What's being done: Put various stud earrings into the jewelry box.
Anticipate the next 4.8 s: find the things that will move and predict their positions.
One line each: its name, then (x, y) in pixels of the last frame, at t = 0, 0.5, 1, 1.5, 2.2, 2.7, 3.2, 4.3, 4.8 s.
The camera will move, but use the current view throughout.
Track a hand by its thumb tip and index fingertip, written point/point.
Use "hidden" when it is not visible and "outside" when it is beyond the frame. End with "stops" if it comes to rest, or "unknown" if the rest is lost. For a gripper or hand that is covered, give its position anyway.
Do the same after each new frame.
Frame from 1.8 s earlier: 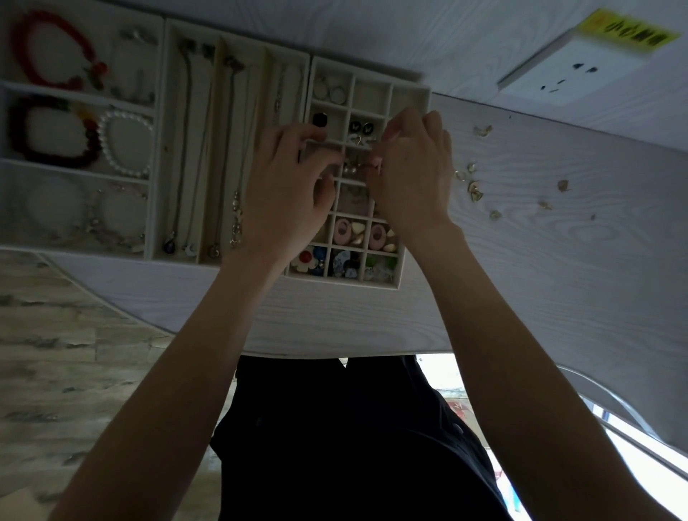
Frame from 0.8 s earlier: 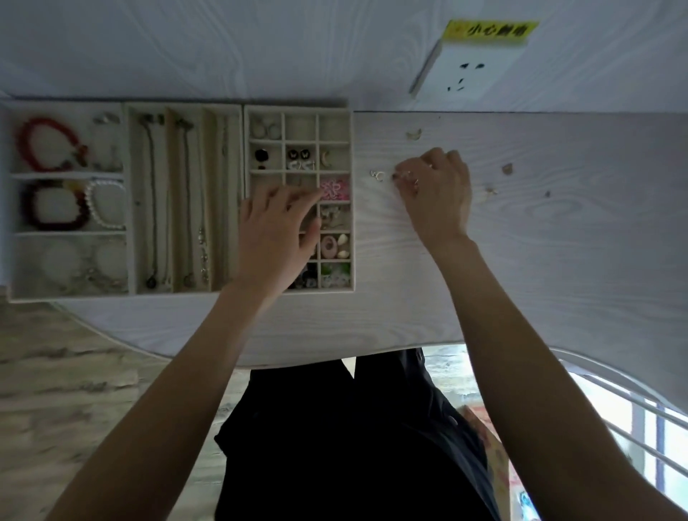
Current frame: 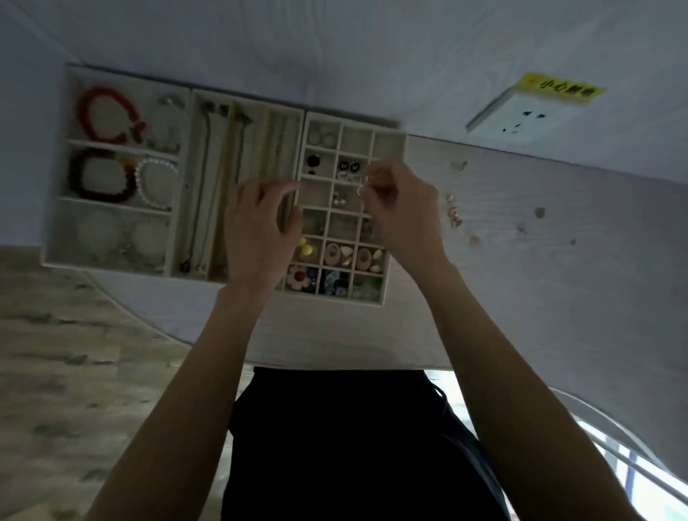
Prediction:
gold crescent stud earring: (362, 187) (309, 200) (309, 200) (308, 197) (308, 193) hidden hidden (307, 189) (311, 192)
left hand: (295, 204)/(293, 187) (283, 194)/(284, 181) (289, 197)/(288, 180) (290, 198)/(289, 182) (288, 199)/(288, 181) (298, 200)/(300, 194) (292, 192)/(295, 185) (283, 192)/(288, 181) (298, 204)/(295, 181)
right hand: (368, 185)/(367, 175) (345, 187)/(340, 186) (315, 188)/(319, 187) (323, 183)/(329, 183) (321, 188)/(317, 186) (324, 191)/(322, 192) (318, 187)/(317, 191) (312, 187)/(316, 191) (411, 204)/(408, 198)

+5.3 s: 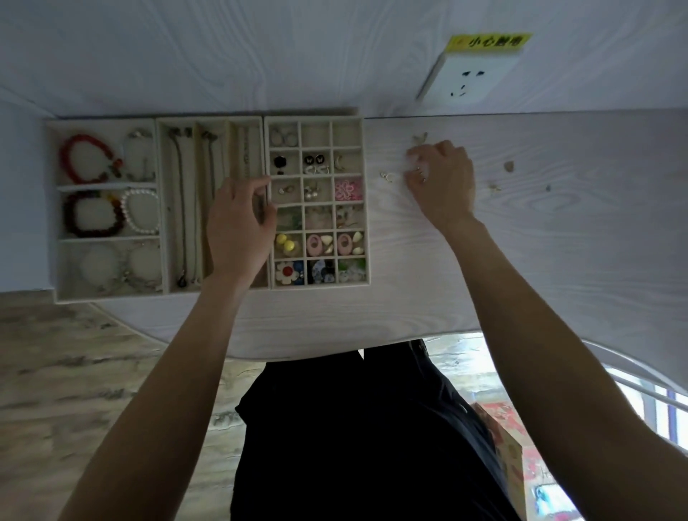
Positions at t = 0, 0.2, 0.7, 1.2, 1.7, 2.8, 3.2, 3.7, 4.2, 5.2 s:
gold crescent stud earring: (387, 176) (387, 176) (331, 179) (289, 194) stops
gold rectangular stud earring: (427, 192) (427, 192) (427, 192) (427, 192) (427, 192) (427, 192) (427, 192) (427, 192) (424, 189) (410, 194)
left hand: (271, 202)/(266, 180) (271, 202)/(266, 180) (271, 202)/(267, 180) (268, 204)/(263, 186) (269, 201)/(267, 187) (275, 203)/(278, 193) (263, 195)/(268, 180) (342, 213)/(328, 178) (319, 206)/(319, 174) (315, 203)/(319, 174)
right hand: (412, 171)/(413, 153) (396, 178)/(398, 168) (334, 175)/(331, 172) (315, 183)/(307, 178) (296, 194)/(291, 197) (303, 191)/(297, 190) (308, 190)/(298, 188) (428, 195)/(437, 184) (426, 201)/(425, 193) (415, 194)/(411, 195)

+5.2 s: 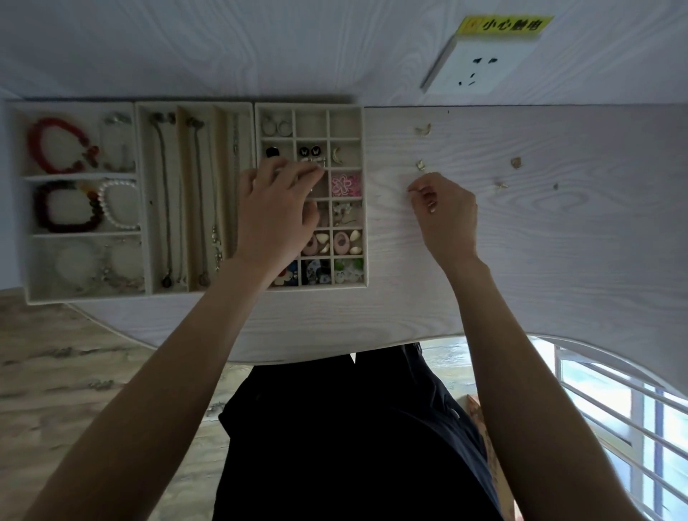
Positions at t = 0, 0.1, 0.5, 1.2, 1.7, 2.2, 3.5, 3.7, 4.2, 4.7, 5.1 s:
gold rectangular stud earring: (411, 190) (415, 189) (398, 184) (352, 148) (324, 126) (301, 124) (304, 124) (304, 124) (301, 123) (304, 130) (300, 132)
left hand: (309, 199)/(314, 167) (309, 200)/(313, 168) (308, 198)/(313, 166) (286, 175)/(286, 153) (261, 177)/(251, 151) stops
right hand: (416, 191)/(412, 191) (423, 187)/(420, 186) (400, 186)/(398, 180) (363, 146)/(355, 144) (335, 128)/(325, 128) (309, 116)/(299, 114) (314, 111)/(315, 116) (315, 107)/(317, 112) (313, 116)/(303, 112) (314, 113)/(314, 123) (312, 134)/(310, 136)

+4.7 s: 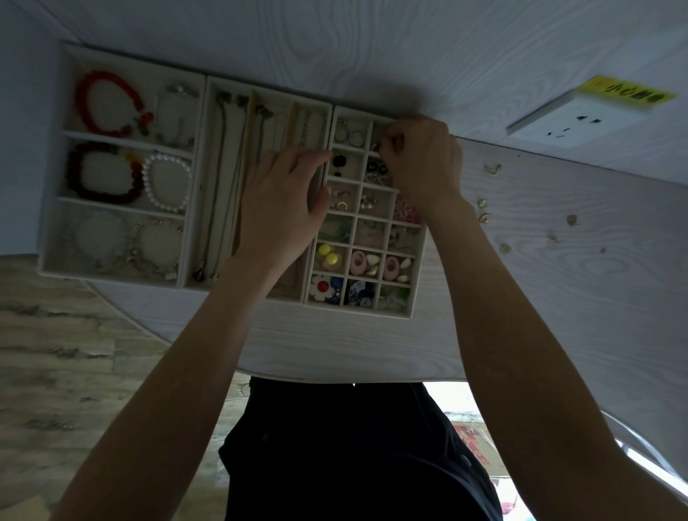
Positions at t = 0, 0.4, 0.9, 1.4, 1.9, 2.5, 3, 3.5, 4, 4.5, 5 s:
gold rectangular stud earring: (505, 248) (505, 248) (505, 248) (505, 248) (505, 248) (505, 248) (505, 248) (500, 231) (494, 227) (453, 168) (398, 129)
left hand: (324, 185)/(322, 153) (324, 184)/(322, 154) (324, 184)/(323, 154) (324, 184)/(322, 153) (324, 184)/(323, 154) (324, 185)/(322, 154) (430, 249)/(430, 199) (428, 244)/(432, 193) (427, 246)/(432, 196) (363, 203)/(364, 174) (323, 178)/(326, 155)
right hand: (393, 129)/(386, 138) (389, 152)/(383, 153) (395, 154)/(387, 149) (390, 144)/(383, 134) (380, 132)/(377, 122) (391, 128)/(388, 124) (507, 274)/(515, 258) (505, 235)/(502, 225) (496, 226)/(496, 223) (457, 172)/(454, 165) (404, 132)/(398, 129)

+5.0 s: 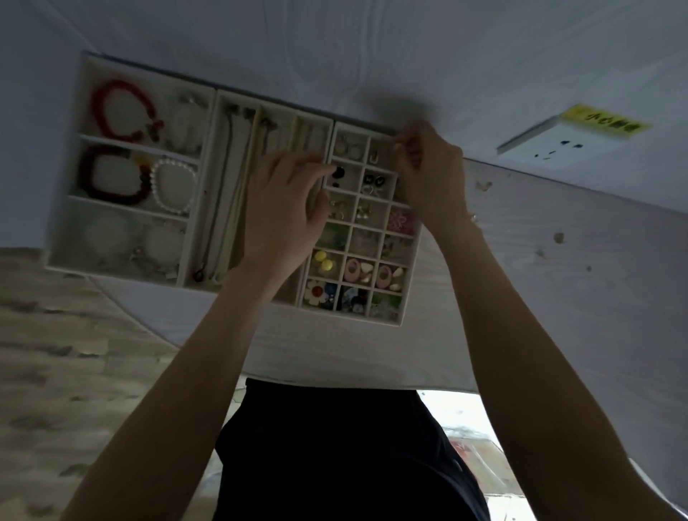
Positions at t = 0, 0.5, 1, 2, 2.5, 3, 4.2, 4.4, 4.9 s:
gold rectangular stud earring: (394, 144) (385, 151) (390, 159) (391, 159) (387, 159) (382, 155) stops
left hand: (321, 187)/(325, 166) (362, 165)/(356, 143) (357, 166)/(348, 143) (390, 166)/(386, 145) (384, 167)/(377, 154) (352, 161)/(353, 151) (335, 167)/(335, 143) (328, 163)/(330, 137) (326, 161)/(328, 136)
right hand: (400, 147)/(394, 144) (391, 150)/(382, 142) (410, 151)/(402, 145) (401, 146)/(404, 148) (403, 149)/(401, 142) (399, 142)/(396, 141) (390, 143)/(391, 148) (396, 141)/(393, 151) (396, 154)/(390, 165)

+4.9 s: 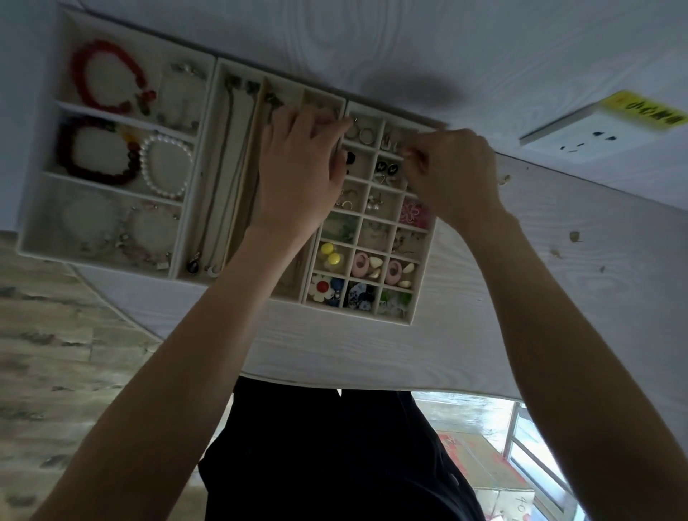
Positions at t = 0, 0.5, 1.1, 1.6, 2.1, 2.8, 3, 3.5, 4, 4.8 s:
small round gold stud earring: hidden hidden hidden (489, 228) (485, 226) (414, 167) (414, 172) (389, 176) (390, 167) (392, 168)
left hand: (337, 145)/(339, 117) (336, 147)/(339, 119) (368, 172)/(369, 140) (435, 244)/(436, 186) (442, 242)/(435, 198) (331, 182)/(328, 153) stops
right hand: (413, 140)/(404, 152) (413, 147)/(403, 160) (439, 166)/(419, 156) (477, 227)/(500, 224) (488, 224)/(491, 225) (415, 169)/(418, 162) (416, 176)/(421, 174) (393, 177)/(393, 169) (396, 170)/(396, 168) (401, 167)/(400, 164)

